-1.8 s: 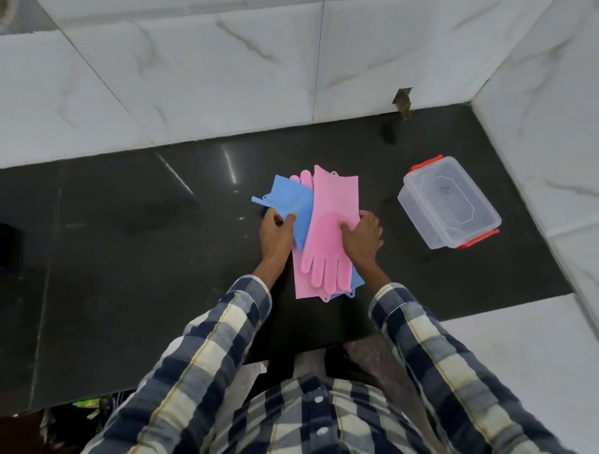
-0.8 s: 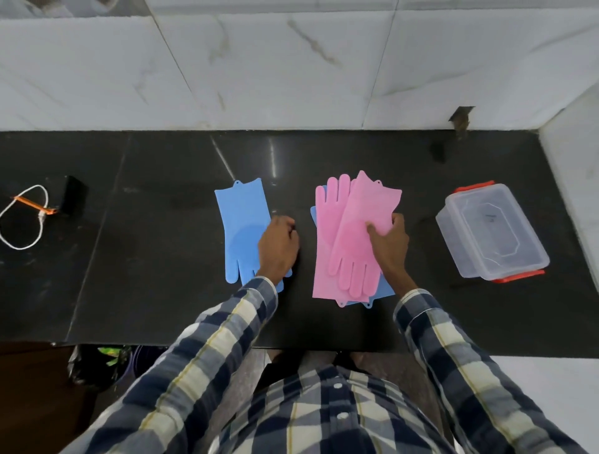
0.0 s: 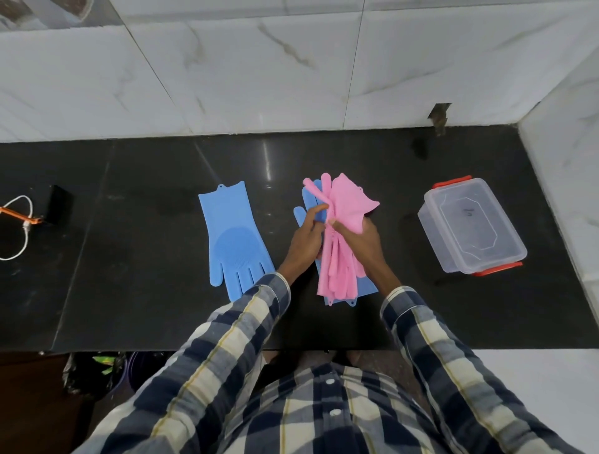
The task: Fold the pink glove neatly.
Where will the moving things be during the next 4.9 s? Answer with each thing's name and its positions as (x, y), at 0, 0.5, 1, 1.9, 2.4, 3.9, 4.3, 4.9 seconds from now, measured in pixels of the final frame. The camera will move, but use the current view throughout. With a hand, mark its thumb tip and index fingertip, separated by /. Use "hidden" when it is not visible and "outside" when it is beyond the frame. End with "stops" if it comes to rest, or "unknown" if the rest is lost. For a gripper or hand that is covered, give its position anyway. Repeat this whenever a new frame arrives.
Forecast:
pink rubber glove: (350, 225) (370, 215) (375, 209) (314, 238) (312, 231) (337, 233) (332, 249) (346, 244)
pink rubber glove: (329, 239) (349, 242) (346, 242) (281, 265) (280, 266) (283, 259) stops
blue rubber glove: (318, 234) (318, 234) (321, 237) (233, 236) (220, 240) stops
left hand: (324, 216)/(329, 209) (308, 231)/(294, 224) (307, 223)/(304, 224) (270, 251)/(266, 227) (292, 233)/(287, 224) (326, 226)/(319, 220) (353, 229)/(346, 216) (336, 228)/(335, 216)
right hand: (338, 218)/(349, 216) (344, 225)/(353, 220) (351, 220)/(357, 212) (311, 229)/(313, 220) (301, 229)/(303, 222) (351, 208)/(351, 199) (335, 209)/(333, 213) (357, 216)/(353, 221)

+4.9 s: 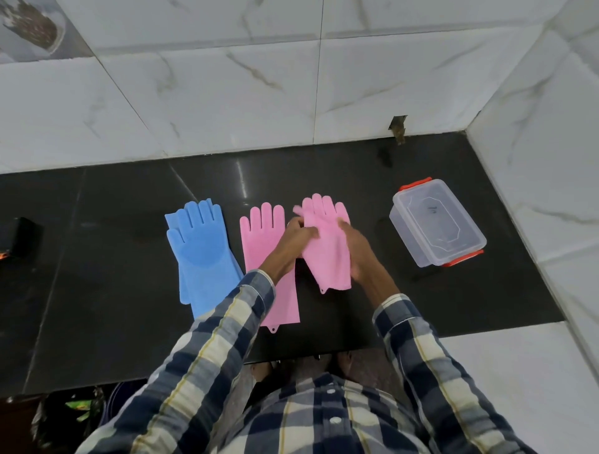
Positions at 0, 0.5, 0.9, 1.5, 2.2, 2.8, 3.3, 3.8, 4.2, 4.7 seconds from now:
pink rubber glove: (326, 243) (329, 259) (333, 261) (333, 256) stops
pink rubber glove: (267, 257) (267, 257) (267, 257) (270, 266) (266, 265) (308, 257) (345, 261) (345, 258) (340, 247) (337, 241)
left hand: (316, 234)/(314, 223) (318, 273)/(306, 265) (318, 266)/(306, 256) (265, 248)/(244, 237) (276, 240)/(272, 228) (281, 236)/(286, 244) (315, 228)/(313, 222) (319, 241)/(321, 217) (314, 229)/(315, 204) (316, 230)/(313, 202)
right hand: (334, 221)/(331, 226) (344, 260)/(348, 259) (350, 260)/(354, 261) (295, 253)/(292, 255) (266, 243)/(269, 238) (317, 231)/(312, 221) (354, 235)/(353, 229) (349, 236)/(352, 237) (349, 227)/(352, 224) (348, 224)/(352, 222)

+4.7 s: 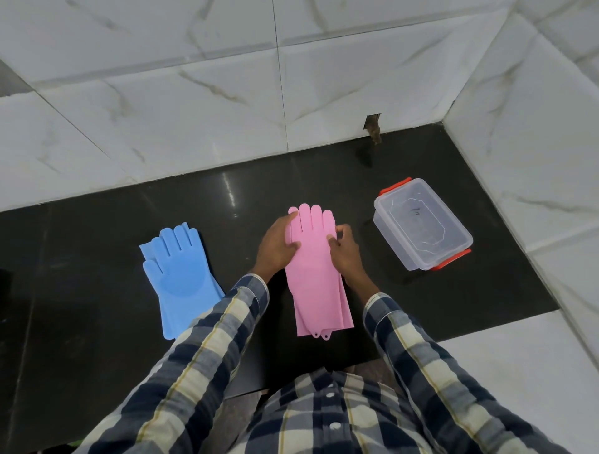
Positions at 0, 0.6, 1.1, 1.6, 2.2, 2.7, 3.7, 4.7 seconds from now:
pink rubber glove: (314, 268) (315, 267) (317, 271) (317, 273) (317, 275) (317, 271) (309, 251) (311, 243)
left hand: (299, 245)/(293, 215) (305, 248)/(291, 213) (298, 269)/(268, 249) (312, 298)/(290, 264) (305, 290)/(283, 270) (305, 294)/(283, 277) (294, 248)/(298, 260) (308, 252)/(306, 227)
right hand: (330, 235)/(335, 232) (331, 235)/(339, 237) (329, 275)/(343, 257) (336, 276)/(348, 259) (340, 280)/(344, 273) (350, 293)/(338, 280) (323, 255)/(322, 255) (309, 257)/(324, 231)

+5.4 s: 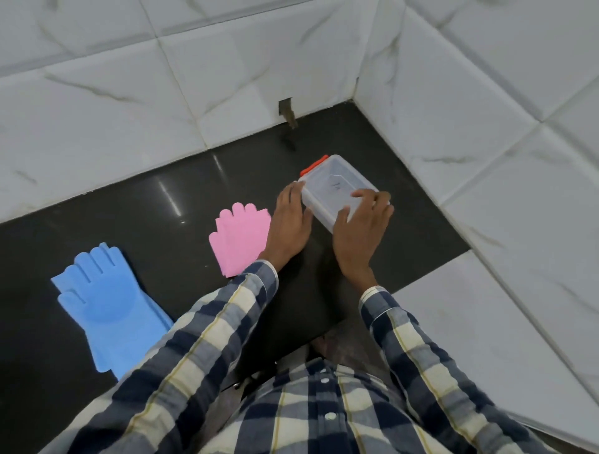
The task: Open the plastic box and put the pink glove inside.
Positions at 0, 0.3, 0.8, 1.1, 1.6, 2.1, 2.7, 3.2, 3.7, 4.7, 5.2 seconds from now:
clear plastic box with red latches: (339, 195) (341, 203) (334, 211) (333, 214) (336, 217) (335, 219) (334, 217) (334, 216) (328, 216) (338, 218) (334, 216)
clear plastic lid: (341, 189) (342, 197) (333, 204) (332, 207) (335, 210) (334, 212) (331, 213) (331, 210) (326, 210) (365, 160) (387, 188)
left hand: (310, 207)/(301, 184) (311, 195)/(301, 180) (303, 192)/(290, 200) (292, 191)/(289, 205) (290, 196)/(289, 203) (311, 199)/(295, 194) (304, 198)/(290, 194) (301, 194)/(294, 190) (295, 192)/(288, 188) (318, 176)/(315, 162) (318, 223)/(311, 196)
right hand: (345, 208)/(356, 195) (371, 211)/(387, 205) (376, 192)/(378, 186) (384, 204)/(380, 199) (387, 201)/(387, 200) (373, 205)/(383, 206) (373, 205)/(382, 204) (373, 207)/(381, 202) (367, 206)/(373, 207) (418, 179)/(415, 182) (405, 216)/(410, 216)

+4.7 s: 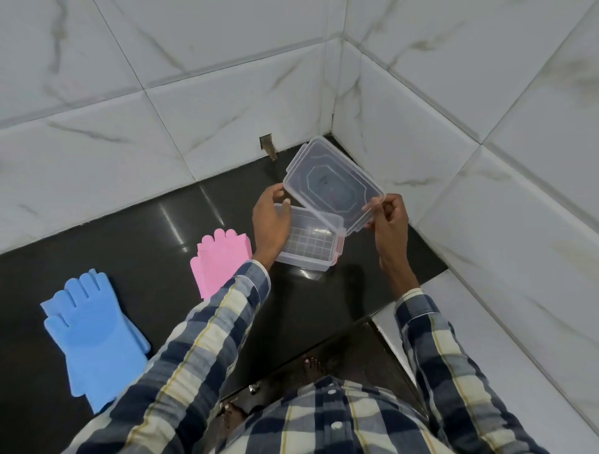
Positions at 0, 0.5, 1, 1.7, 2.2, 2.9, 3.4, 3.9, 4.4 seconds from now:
pink rubber glove: (222, 262) (222, 262) (222, 262) (222, 262) (222, 262) (215, 259) (220, 265) (216, 243) (281, 224)
clear plastic box with red latches: (307, 239) (307, 238) (303, 244) (298, 243) (292, 243) (286, 245) stops
clear plastic lid: (333, 185) (359, 211) (353, 225) (348, 223) stops
left hand: (286, 200)/(284, 188) (292, 245)/(285, 220) (285, 236)/(288, 214) (264, 224)/(259, 219) (258, 217)/(257, 215) (195, 259)/(194, 272) (206, 267)/(199, 271) (207, 246)/(195, 240) (274, 231)/(269, 202)
right hand: (376, 200)/(376, 203) (373, 236)/(377, 236) (364, 255)/(363, 254) (330, 233)/(332, 236) (328, 233)/(328, 240) (224, 280)/(241, 254) (230, 268)/(254, 257) (234, 236)/(241, 229) (298, 218)/(305, 208)

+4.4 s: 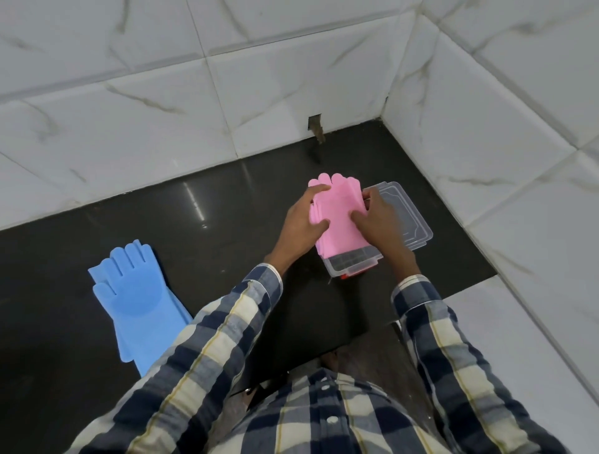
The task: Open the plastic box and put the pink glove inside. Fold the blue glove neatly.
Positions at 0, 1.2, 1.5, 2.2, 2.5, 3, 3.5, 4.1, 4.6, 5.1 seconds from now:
pink rubber glove: (338, 215) (343, 240) (340, 239) (337, 242) (332, 244) (329, 241) (340, 242) stops
blue rubber glove: (139, 304) (139, 304) (139, 304) (139, 304) (139, 304) (139, 304) (139, 304) (150, 304) (149, 306) (169, 291)
left hand: (329, 221)/(326, 191) (337, 241)/(331, 221) (331, 242)/(328, 222) (333, 241)/(331, 221) (324, 249)/(323, 246) (321, 241)/(318, 238) (241, 241)/(250, 226) (130, 310)/(105, 313) (119, 312)/(105, 302) (132, 288)/(129, 278)
right hand: (353, 209)/(360, 200) (350, 237)/(351, 219) (347, 230)/(353, 217) (334, 226)/(342, 211) (311, 250)/(323, 228) (325, 232)/(331, 218) (276, 221)/(264, 215) (167, 301)/(171, 290) (153, 296)/(155, 294) (181, 275)/(181, 273)

